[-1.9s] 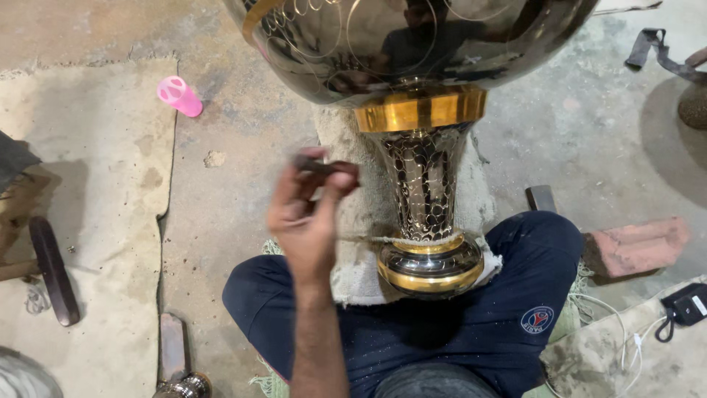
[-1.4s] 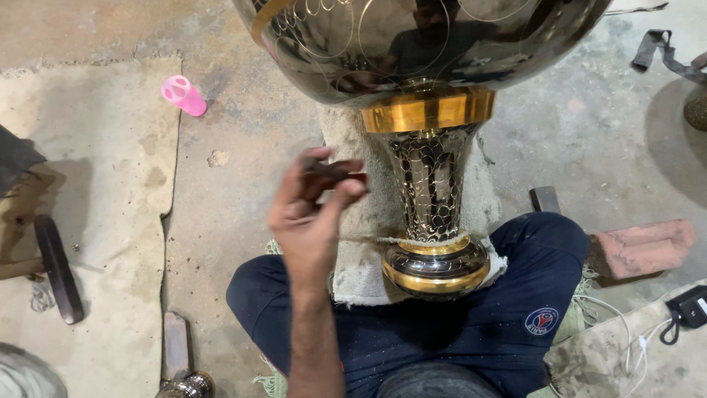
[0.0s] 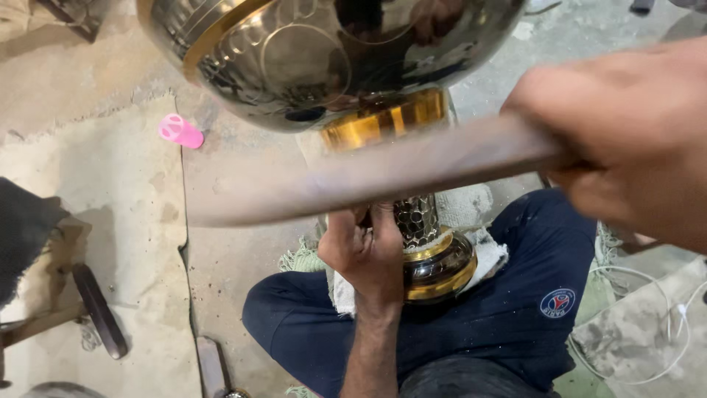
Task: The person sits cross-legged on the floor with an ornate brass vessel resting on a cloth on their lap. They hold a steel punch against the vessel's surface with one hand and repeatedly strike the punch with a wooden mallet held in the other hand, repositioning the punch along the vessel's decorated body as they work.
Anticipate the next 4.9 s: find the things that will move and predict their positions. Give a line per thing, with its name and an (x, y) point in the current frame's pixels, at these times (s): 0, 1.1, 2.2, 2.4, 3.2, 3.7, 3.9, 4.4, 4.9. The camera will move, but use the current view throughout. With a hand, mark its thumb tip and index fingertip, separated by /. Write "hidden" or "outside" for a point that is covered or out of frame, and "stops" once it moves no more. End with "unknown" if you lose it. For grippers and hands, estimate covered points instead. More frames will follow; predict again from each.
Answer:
steel punch: hidden hidden (374, 187) (374, 187) (362, 192) (362, 196) (358, 195) stops
flat wooden mallet stick: (387, 171) (410, 174) (423, 102) (349, 147) (387, 143) (365, 155) (373, 148) (332, 192) (383, 153)
left hand: (380, 188)/(368, 187) (378, 194)/(373, 204) (397, 181)/(378, 170) (395, 186)/(377, 183) (386, 188)/(367, 186) (386, 193)/(369, 189) (382, 197)/(362, 185) (378, 197)/(373, 192) (378, 200)/(357, 188)
right hand: (552, 154)/(524, 124) (550, 143)/(516, 117) (561, 77)/(527, 46) (552, 88)/(517, 69) (535, 89)/(504, 84) (544, 91)/(494, 77) (537, 89)/(499, 78) (496, 118)/(469, 97) (496, 102)/(482, 92)

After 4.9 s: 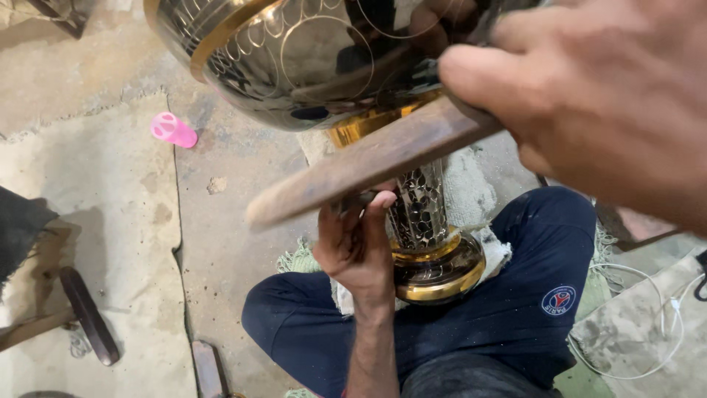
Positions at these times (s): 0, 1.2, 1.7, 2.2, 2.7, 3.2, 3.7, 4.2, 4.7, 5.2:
steel punch: (359, 200) (423, 142) (431, 138) (464, 132) (461, 121) (449, 128) (451, 128) (455, 135) (461, 140) (441, 132)
flat wooden mallet stick: (387, 153) (559, 62) (522, 100) (562, 84) (529, 102) (633, 101) (607, 101) (519, 108) (533, 106) (639, 105)
left hand: (379, 201)/(358, 188) (418, 161)/(423, 118) (425, 156)/(426, 118) (425, 138)/(461, 110) (425, 143)/(450, 101) (422, 145)/(441, 115) (405, 140)/(445, 109) (419, 144)/(451, 128) (424, 150)/(456, 118) (415, 154)/(430, 117)
right hand: (501, 101)/(487, 91) (621, 114)/(627, 64) (609, 132)/(593, 91) (582, 135)/(598, 100) (565, 154)/(574, 107) (560, 170)/(581, 94) (566, 159)/(577, 101) (555, 145)/(575, 93) (570, 131)/(580, 127) (578, 138)/(582, 94)

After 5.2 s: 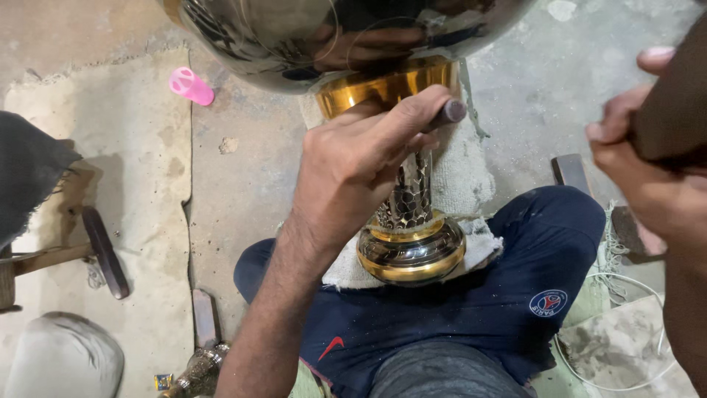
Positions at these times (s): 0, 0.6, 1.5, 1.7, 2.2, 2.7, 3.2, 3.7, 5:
steel punch: (449, 114) (425, 113) (436, 120) (437, 121) (425, 123) (437, 118) (433, 123) (431, 120) hidden
flat wooden mallet stick: (679, 105) (501, 89) (627, 89) (533, 79) (547, 81) (506, 81) (554, 62) (594, 64) (521, 102)
left hand: (419, 134)/(438, 95) (410, 132)/(420, 100) (412, 146)/(427, 102) (413, 141)/(430, 104) (426, 146)/(429, 106) (429, 142)/(429, 103) (415, 145)/(422, 106) (415, 149)/(420, 102) (418, 147)/(434, 130)
right hand: (605, 136)/(616, 87) (597, 123)/(594, 96) (570, 102)/(574, 94) (578, 112)/(582, 97) (621, 111)/(614, 93) (583, 130)/(573, 110) (573, 110)/(581, 73) (582, 126)/(567, 90) (580, 121)/(567, 96)

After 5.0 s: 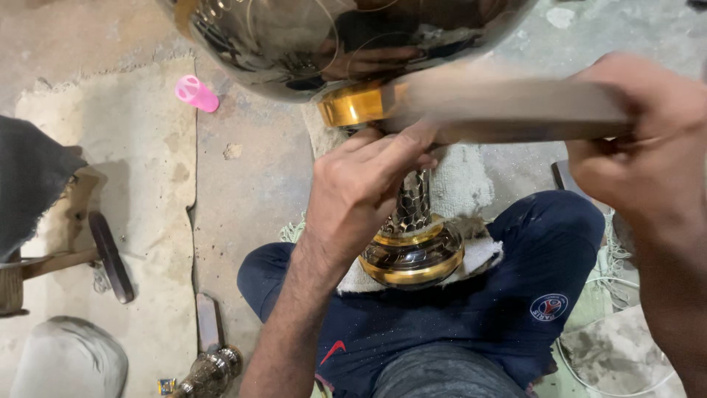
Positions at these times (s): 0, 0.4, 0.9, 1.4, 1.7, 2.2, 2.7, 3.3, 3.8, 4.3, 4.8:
steel punch: hidden (427, 133) (416, 142) (413, 137) (413, 138) (414, 140) (419, 137) (303, 172) (329, 225) (333, 193) (363, 151)
flat wooden mallet stick: (519, 108) (574, 49) (484, 105) (469, 94) (487, 83) (474, 98) (510, 60) (660, 9) outside (614, 103) (630, 186)
left hand: (419, 152)/(433, 136) (420, 155)/(421, 112) (412, 154)/(411, 110) (411, 156)/(414, 123) (409, 157)/(411, 121) (414, 156)/(412, 127) (413, 156)/(418, 113) (335, 179)/(311, 155) (348, 220)/(323, 215) (351, 192)/(329, 176) (382, 155)/(361, 130)
right hand: (578, 127)/(564, 102) (598, 101)/(602, 82) (578, 128)/(557, 96) (555, 127)/(538, 98) (553, 126)/(542, 100) (549, 117)/(536, 107) (540, 118)/(529, 99) (582, 42)/(600, 13) outside unknown

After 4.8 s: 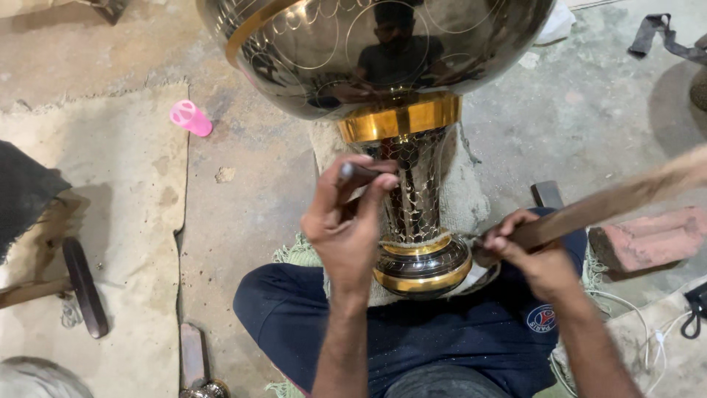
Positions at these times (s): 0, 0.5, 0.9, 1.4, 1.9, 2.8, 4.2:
steel punch: (365, 171) (382, 173) (382, 188) (381, 189) (387, 189) (378, 187) hidden
flat wooden mallet stick: (602, 205) (673, 82) (474, 147) (435, 152) (439, 146) (415, 139) (412, 162)
left hand: (383, 175)/(362, 152) (404, 179)/(385, 154) (400, 180)/(386, 167) (402, 188)/(387, 175) (404, 189)/(392, 172) (394, 193)/(387, 185) (404, 190)/(399, 179)
right hand: (490, 235)/(500, 223) (600, 169)/(608, 135) (574, 154)/(536, 102) (546, 161)/(498, 103) (529, 165)/(505, 104) (561, 148)/(543, 123) (519, 129)/(510, 116)

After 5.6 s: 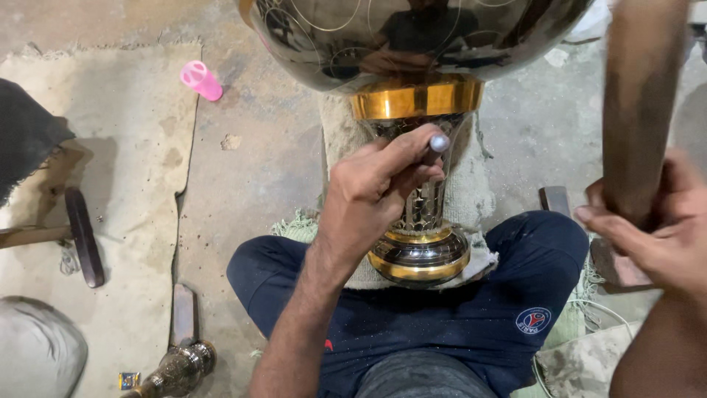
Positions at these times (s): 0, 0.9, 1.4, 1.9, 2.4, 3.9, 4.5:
flat wooden mallet stick: (641, 116) (525, 135) (560, 95) (538, 95) (501, 137) (565, 106) (518, 136)
left hand: (433, 171)/(438, 130) (431, 167)/(437, 149) (431, 172)/(435, 136) (424, 169)/(430, 135) (425, 171)/(436, 143) (429, 174)/(435, 135) (429, 178)/(438, 153)
right hand: (590, 212)/(614, 178) (603, 172)/(580, 102) (575, 176)/(574, 124) (576, 182)/(558, 113) (572, 190)/(569, 123) (572, 175)/(566, 123) (604, 196)/(580, 128)

